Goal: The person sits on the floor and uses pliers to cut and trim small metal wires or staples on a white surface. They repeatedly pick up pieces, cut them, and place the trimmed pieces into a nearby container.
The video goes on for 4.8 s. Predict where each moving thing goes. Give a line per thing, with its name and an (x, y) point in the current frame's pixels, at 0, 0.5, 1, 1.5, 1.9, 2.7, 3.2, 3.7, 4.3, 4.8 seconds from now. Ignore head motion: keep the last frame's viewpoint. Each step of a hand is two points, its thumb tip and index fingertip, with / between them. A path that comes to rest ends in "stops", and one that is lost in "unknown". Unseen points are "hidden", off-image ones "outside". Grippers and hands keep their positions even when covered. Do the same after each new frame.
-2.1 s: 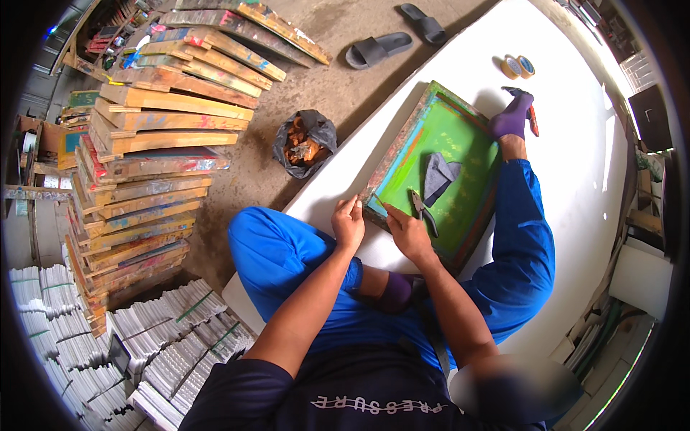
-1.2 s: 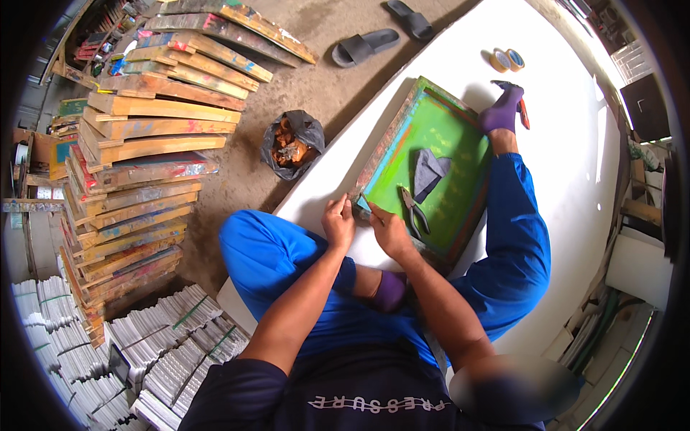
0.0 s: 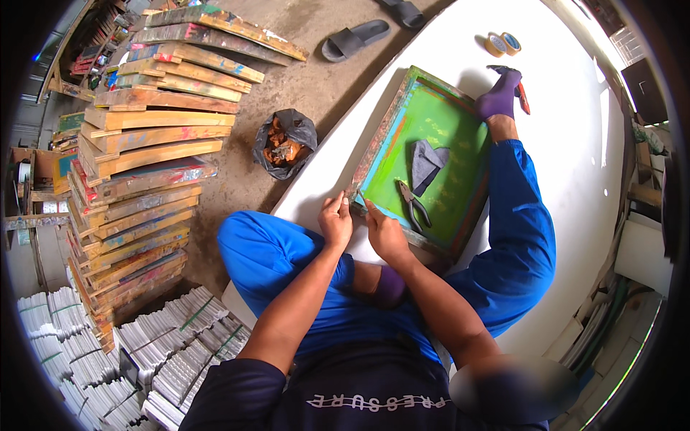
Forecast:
red-handled screwdriver: (368, 206) (370, 206) (373, 209) (376, 210) (378, 200) stops
right hand: (369, 215)/(370, 202) (372, 212)/(366, 204) (376, 209)/(367, 202) (380, 202)/(369, 201) (380, 206)/(381, 199) (385, 210)/(382, 194) (382, 212)/(379, 197) stops

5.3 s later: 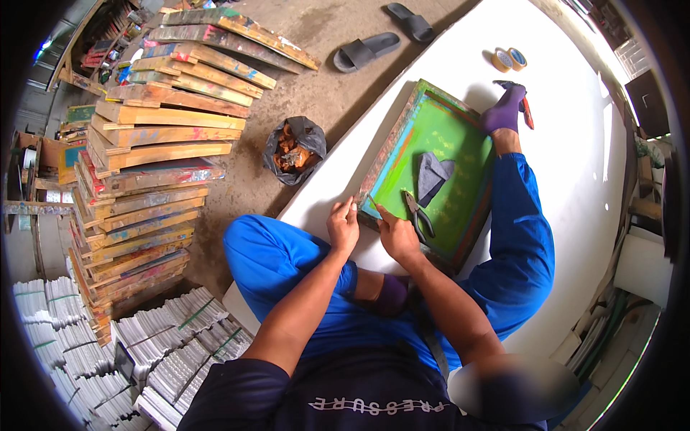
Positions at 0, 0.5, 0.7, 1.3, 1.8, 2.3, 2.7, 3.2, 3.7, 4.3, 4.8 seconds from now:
right hand: (381, 222)/(380, 208) (382, 221)/(381, 207) (383, 217)/(380, 206) (387, 213)/(379, 208) (388, 214)/(382, 200) (391, 211)/(385, 198) (386, 221)/(382, 205) (387, 225)/(381, 205) (391, 223)/(386, 207) (389, 223)/(385, 207) (385, 223)/(383, 208)

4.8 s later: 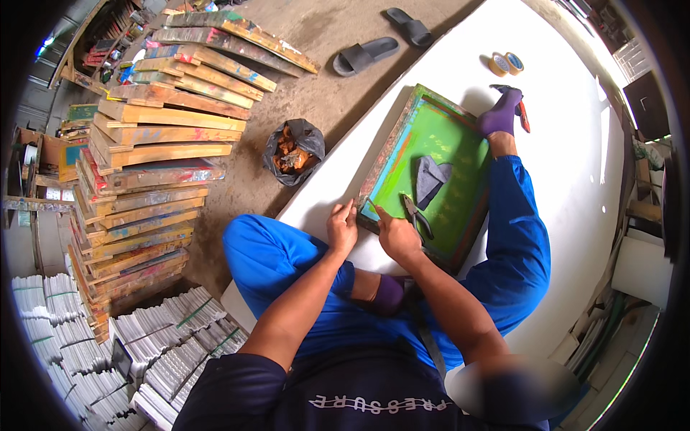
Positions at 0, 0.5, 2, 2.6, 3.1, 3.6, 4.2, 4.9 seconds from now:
left hand: (354, 207)/(352, 198) (353, 207)/(351, 197) (353, 211)/(350, 202) (354, 207)/(352, 197) (363, 207)/(352, 196) stops

